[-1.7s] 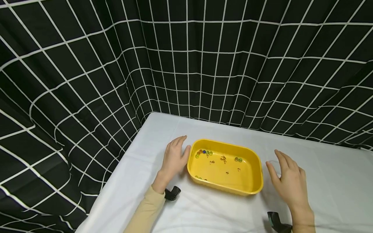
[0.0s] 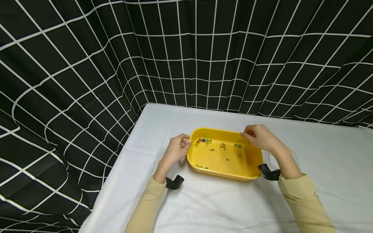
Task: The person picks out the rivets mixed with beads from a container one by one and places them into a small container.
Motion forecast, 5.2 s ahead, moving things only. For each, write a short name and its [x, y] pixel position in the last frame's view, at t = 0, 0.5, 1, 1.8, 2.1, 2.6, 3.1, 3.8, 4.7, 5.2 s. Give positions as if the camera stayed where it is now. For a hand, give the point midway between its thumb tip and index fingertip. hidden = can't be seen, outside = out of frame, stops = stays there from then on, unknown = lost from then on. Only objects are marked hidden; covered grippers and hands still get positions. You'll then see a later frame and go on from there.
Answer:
right hand: [247, 136] [241, 141] [240, 145] [240, 152] stops

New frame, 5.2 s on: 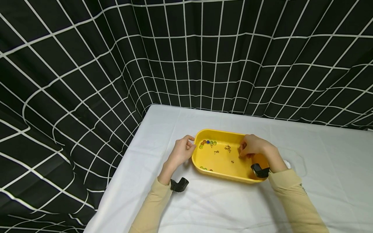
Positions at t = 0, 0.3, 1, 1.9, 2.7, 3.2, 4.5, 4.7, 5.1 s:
small metal rivet: [240, 157] [240, 156] [248, 153] [257, 151] [268, 153] [276, 156] [283, 159] hidden hidden
right hand: [246, 155] [247, 153] [253, 152] [263, 151] [275, 153] [282, 156] [290, 160] [290, 160] [285, 158]

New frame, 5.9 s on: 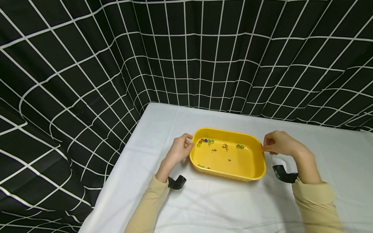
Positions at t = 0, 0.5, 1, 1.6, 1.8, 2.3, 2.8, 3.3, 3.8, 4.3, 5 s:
right hand: [267, 150] [257, 148] [247, 149] [240, 151] [238, 152] [235, 155] [234, 158] [235, 160] [235, 161] [235, 161] [237, 159]

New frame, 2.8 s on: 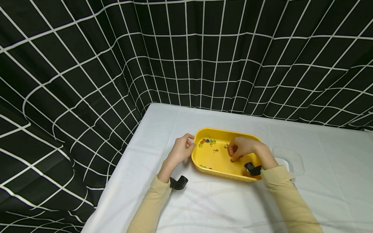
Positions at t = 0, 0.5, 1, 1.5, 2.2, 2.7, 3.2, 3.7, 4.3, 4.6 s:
small metal rivet: [231, 161] hidden hidden hidden [234, 161] [235, 159] [240, 154] [248, 151] [255, 149] [260, 150]
right hand: [236, 158] [237, 160] [237, 161] [237, 161] [239, 159] [240, 156] [246, 153] [253, 150] [260, 149] [265, 149]

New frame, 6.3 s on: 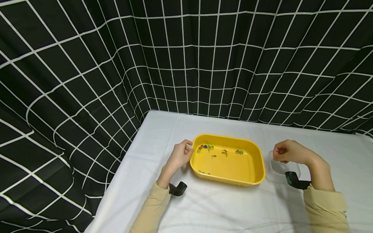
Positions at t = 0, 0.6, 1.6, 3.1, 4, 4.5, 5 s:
right hand: [278, 160] [281, 161] [272, 154] [248, 151] [236, 153] [232, 155] [230, 156]

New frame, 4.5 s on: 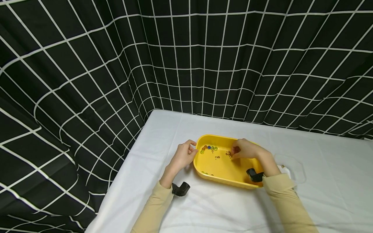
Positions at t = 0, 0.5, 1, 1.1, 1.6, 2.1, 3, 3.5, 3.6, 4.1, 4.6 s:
small metal rivet: [230, 157] hidden hidden hidden hidden hidden [233, 160] [237, 158] [238, 158] [245, 157] [250, 156]
right hand: [236, 157] [234, 158] [234, 159] [234, 159] [233, 159] [233, 159] [239, 159] [243, 157] [244, 156] [251, 156] [256, 155]

